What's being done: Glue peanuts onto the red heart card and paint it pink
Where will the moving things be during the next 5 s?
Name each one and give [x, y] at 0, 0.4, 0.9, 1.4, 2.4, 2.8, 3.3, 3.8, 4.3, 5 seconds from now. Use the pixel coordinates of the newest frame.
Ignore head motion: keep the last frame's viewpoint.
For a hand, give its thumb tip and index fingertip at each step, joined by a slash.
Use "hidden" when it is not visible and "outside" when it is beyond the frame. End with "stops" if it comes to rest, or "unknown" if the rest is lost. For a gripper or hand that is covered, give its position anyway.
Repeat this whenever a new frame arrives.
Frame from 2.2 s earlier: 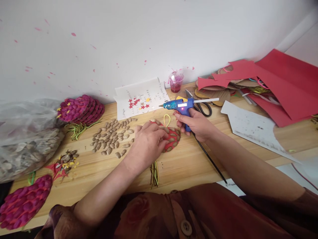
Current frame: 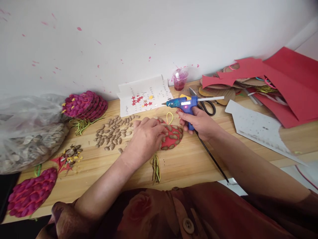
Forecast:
left hand: [163, 133]/[166, 135] [172, 135]/[171, 137] [141, 135]/[142, 136] [131, 150]/[132, 150] [176, 136]/[171, 136] [176, 136]/[171, 136] [177, 136]/[173, 136] [146, 136]/[143, 139] [105, 141]/[104, 146] [104, 143]/[106, 145]

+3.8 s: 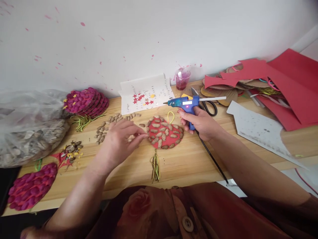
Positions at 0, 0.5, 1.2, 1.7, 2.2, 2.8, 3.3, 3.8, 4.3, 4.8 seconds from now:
left hand: [147, 134]/[144, 137] [106, 139]/[104, 143] [105, 140]/[106, 142] [106, 140]/[104, 144] [105, 138]/[104, 142] [101, 140]/[104, 142] [109, 136]/[111, 137] [111, 142]/[114, 142] [115, 144]/[119, 142] [98, 138]/[101, 139]

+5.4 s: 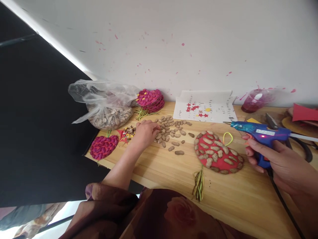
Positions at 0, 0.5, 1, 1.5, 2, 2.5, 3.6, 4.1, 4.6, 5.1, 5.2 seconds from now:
left hand: [157, 130]/[159, 131] [158, 127]/[161, 128] [162, 128]/[163, 129] [205, 153]/[205, 156] [157, 140]/[158, 142] [153, 140]/[155, 142] [150, 122]/[152, 124] [147, 125]/[150, 125] [152, 128]/[154, 128] [155, 128]/[156, 130] [155, 127]/[156, 130]

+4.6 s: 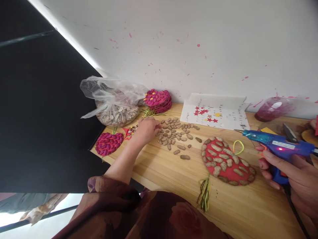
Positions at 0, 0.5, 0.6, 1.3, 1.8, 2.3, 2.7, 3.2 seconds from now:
blue hot glue gun: [279, 147] [279, 147] [282, 147] [279, 148] [278, 146] [278, 147] [283, 147] [286, 147]
left hand: [158, 129]/[160, 129] [161, 129]/[161, 131] [161, 128]/[161, 131] [223, 169]/[222, 173] [229, 172]/[225, 174] [227, 166]/[224, 169] [211, 160]/[216, 153] [209, 179]/[211, 164]

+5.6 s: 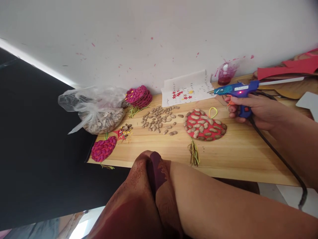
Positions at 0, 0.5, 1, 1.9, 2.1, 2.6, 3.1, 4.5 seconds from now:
blue hot glue gun: [239, 92] [242, 92] [244, 90] [241, 92] [241, 91] [243, 91] [243, 90] [269, 78]
right hand: [229, 101]/[230, 101] [229, 100]/[228, 101] [232, 98]/[232, 99] [229, 99]/[229, 100] [229, 99]/[229, 100] [230, 98]/[230, 99] [230, 98]/[230, 100] [255, 80]/[244, 94]

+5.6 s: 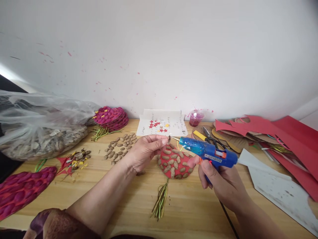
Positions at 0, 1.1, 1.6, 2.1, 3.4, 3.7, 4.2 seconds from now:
left hand: [169, 141]/[167, 140] [172, 143]/[169, 147] [171, 142]/[169, 146] stops

